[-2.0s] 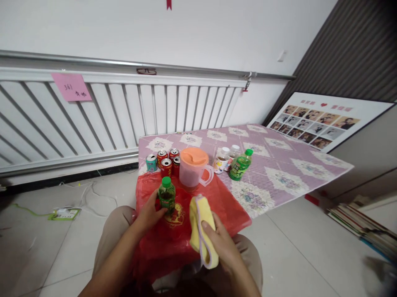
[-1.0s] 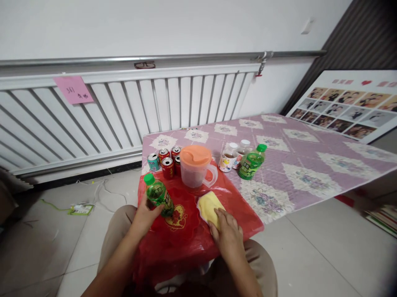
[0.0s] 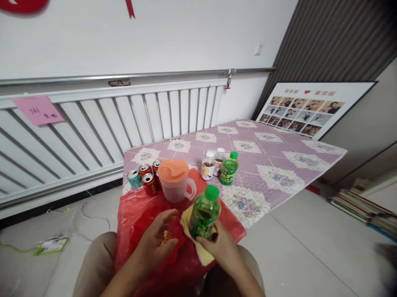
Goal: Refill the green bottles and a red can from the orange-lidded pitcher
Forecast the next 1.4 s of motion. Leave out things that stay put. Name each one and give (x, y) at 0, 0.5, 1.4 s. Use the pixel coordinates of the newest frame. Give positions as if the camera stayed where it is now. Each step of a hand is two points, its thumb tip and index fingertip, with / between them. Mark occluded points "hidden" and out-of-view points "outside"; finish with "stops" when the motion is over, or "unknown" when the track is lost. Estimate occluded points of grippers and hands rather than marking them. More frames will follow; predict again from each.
green plastic bottle: (205, 214) (211, 195) (219, 173)
left hand: (176, 239)/(175, 212) (153, 242)/(154, 228) (151, 235)/(152, 223)

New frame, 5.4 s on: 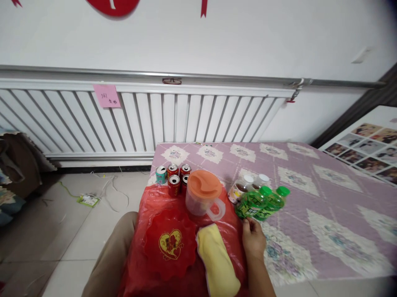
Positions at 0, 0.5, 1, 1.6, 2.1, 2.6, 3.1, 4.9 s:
red drink can: (174, 186) (174, 186) (174, 186) (176, 183) (173, 183) (171, 226) (176, 232) (173, 228)
right hand: (245, 219)/(245, 219) (245, 219)/(245, 219) (241, 238)/(241, 236) (205, 275)/(205, 269) (208, 286)/(209, 281) (174, 250)/(183, 229) (172, 245)/(180, 219) (217, 203)/(213, 210)

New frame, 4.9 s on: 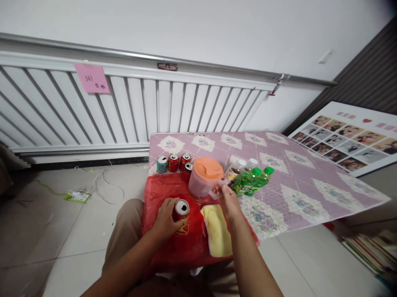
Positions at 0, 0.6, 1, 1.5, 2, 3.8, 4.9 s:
orange-lidded pitcher: (205, 177) (224, 170) (228, 189) (219, 205) (216, 210) hidden (212, 207)
right hand: (223, 184)/(218, 190) (250, 177)/(244, 186) (256, 182)/(253, 194) (238, 195)/(243, 202) (229, 196)/(234, 202) unknown

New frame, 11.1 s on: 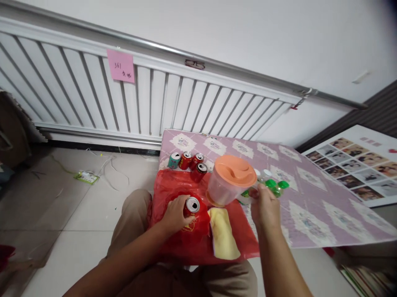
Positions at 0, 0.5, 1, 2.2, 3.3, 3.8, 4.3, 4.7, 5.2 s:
yellow cloth: (223, 234) (223, 234) (223, 234) (225, 228) (198, 202) (202, 217) (195, 205) (210, 216) (202, 217)
orange-lidded pitcher: (230, 180) (221, 182) stops
right hand: (257, 183)/(252, 190) (242, 189)/(236, 194) (240, 195)/(234, 193) (230, 234)/(228, 223) (205, 208)/(196, 202) (211, 220)/(200, 216) (199, 214)/(187, 206) (220, 224)/(205, 211) (202, 207)/(201, 199)

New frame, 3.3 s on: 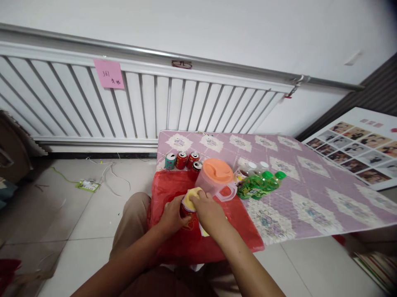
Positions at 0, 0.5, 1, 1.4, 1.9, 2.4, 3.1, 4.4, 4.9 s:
yellow cloth: (194, 200) (197, 215) (190, 203) (206, 213) (198, 215) (198, 213) (207, 232) (195, 231) (196, 227)
right hand: (201, 205)/(192, 200) (206, 217)/(195, 214) (195, 212)/(183, 205) (217, 221)/(202, 209) (197, 205)/(197, 197) (190, 197)/(192, 192) (205, 208)/(207, 207) (196, 210)/(198, 207) (201, 204)/(203, 203)

